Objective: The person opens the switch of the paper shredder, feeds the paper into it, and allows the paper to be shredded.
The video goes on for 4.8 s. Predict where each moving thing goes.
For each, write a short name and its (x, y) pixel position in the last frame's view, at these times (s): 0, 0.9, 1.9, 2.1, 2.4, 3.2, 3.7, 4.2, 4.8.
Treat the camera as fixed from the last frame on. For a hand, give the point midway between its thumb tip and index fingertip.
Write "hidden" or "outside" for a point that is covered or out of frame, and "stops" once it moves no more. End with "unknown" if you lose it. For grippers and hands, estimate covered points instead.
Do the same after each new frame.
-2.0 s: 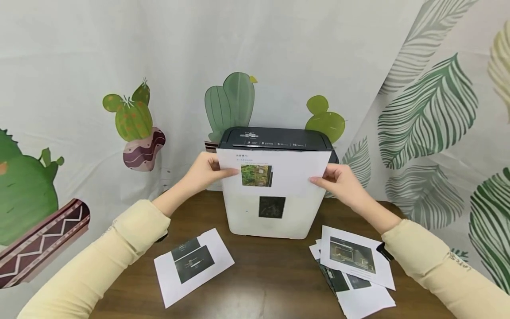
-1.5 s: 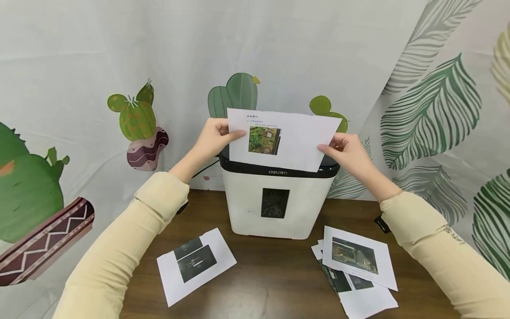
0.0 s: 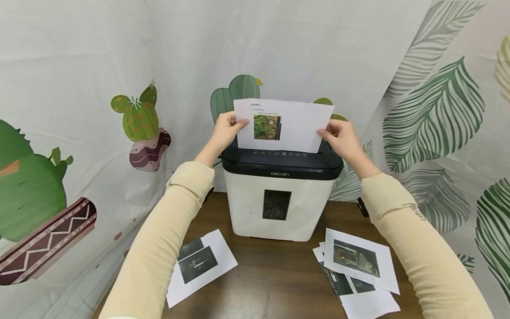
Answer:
paper sheet with green photo: (281, 126) (283, 135) (281, 143) (281, 145) (281, 147) hidden hidden hidden hidden
left hand: (251, 119) (248, 128) (251, 135) (252, 137) (252, 137) (248, 138) (243, 146) (222, 167) (199, 203)
right hand: (320, 131) (326, 134) (321, 141) (319, 143) (317, 144) (316, 146) (311, 153) (309, 168) (294, 196)

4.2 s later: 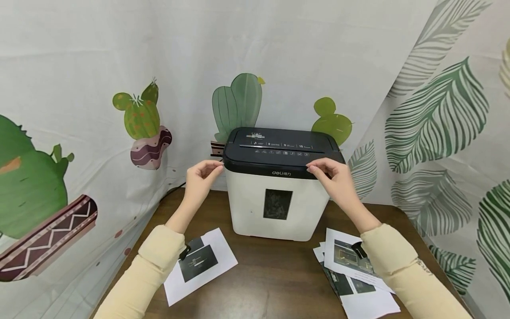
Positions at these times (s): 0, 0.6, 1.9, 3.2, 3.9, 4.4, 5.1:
paper sheet with two dark photos: (199, 264) (199, 264) (199, 264) (201, 265) (206, 259) (213, 249) (225, 245)
left hand: (224, 166) (200, 202) (159, 268) (167, 269) (173, 261) (182, 259) (202, 253)
right hand: (311, 167) (296, 196) (242, 240) (231, 257) (238, 256) (245, 250) (258, 246)

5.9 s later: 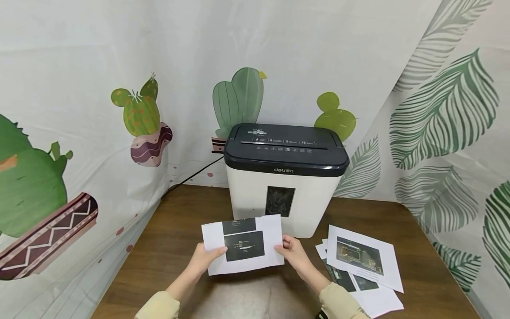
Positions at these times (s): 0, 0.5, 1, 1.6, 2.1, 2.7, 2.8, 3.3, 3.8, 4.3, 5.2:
paper sheet with two dark photos: (243, 245) (256, 241) (267, 232) (276, 208) (279, 188) (283, 151) (285, 145) (287, 121) (287, 122) (288, 121) (286, 131)
left hand: (226, 249) (238, 243) (241, 232) (243, 204) (241, 183) (243, 149) (244, 143) (245, 121) (248, 120) (247, 121) (247, 128)
right hand: (276, 245) (286, 246) (299, 237) (312, 219) (320, 203) (331, 163) (332, 157) (333, 132) stops

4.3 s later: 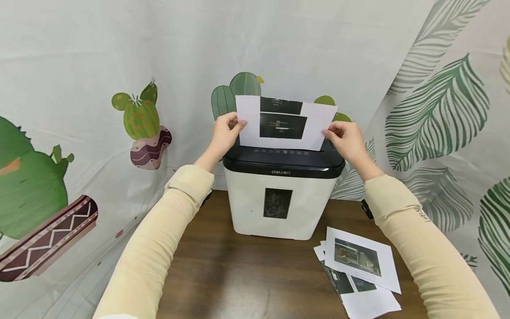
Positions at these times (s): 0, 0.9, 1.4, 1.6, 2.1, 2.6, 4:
paper sheet with two dark photos: (284, 124) (283, 133) (282, 136) (282, 136) (281, 141) (281, 146) hidden
left hand: (245, 124) (245, 130) (245, 135) (247, 136) (250, 134) (252, 136) (259, 151)
right hand: (326, 133) (326, 132) (325, 138) (325, 139) (321, 142) (319, 141) (349, 156)

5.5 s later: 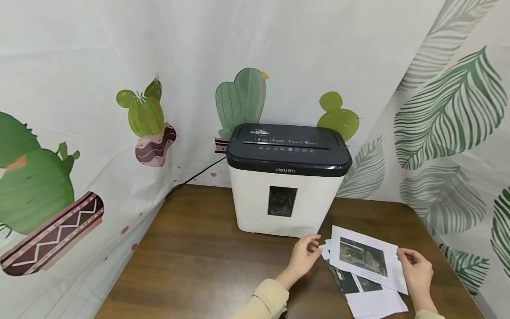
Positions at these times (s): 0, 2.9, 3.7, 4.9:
paper sheet with one wide dark photo: (366, 257) (354, 236) (329, 228) (306, 221)
left hand: (323, 244) (337, 250) (309, 240) (282, 234)
right hand: (403, 253) (388, 241) (359, 234) (328, 226)

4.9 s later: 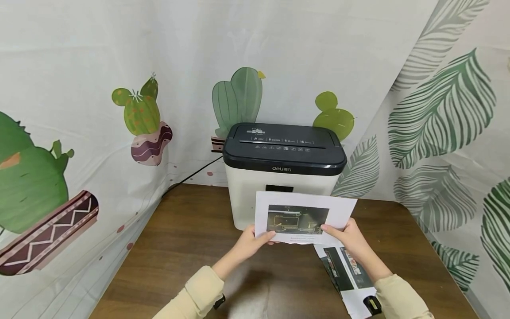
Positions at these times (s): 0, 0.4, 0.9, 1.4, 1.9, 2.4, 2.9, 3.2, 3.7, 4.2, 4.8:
paper sheet with one wide dark photo: (302, 219) (300, 208) (297, 188) (295, 174) (290, 154) (295, 134) (289, 128) (288, 130) (287, 133) stops
left hand: (278, 233) (267, 217) (262, 192) (258, 179) (252, 158) (255, 132) (251, 127) (248, 131) (250, 131) (246, 132) (250, 134)
right hand: (324, 224) (323, 215) (322, 198) (319, 181) (326, 159) (335, 142) (332, 130) (330, 135) (329, 139) (330, 134) (328, 140)

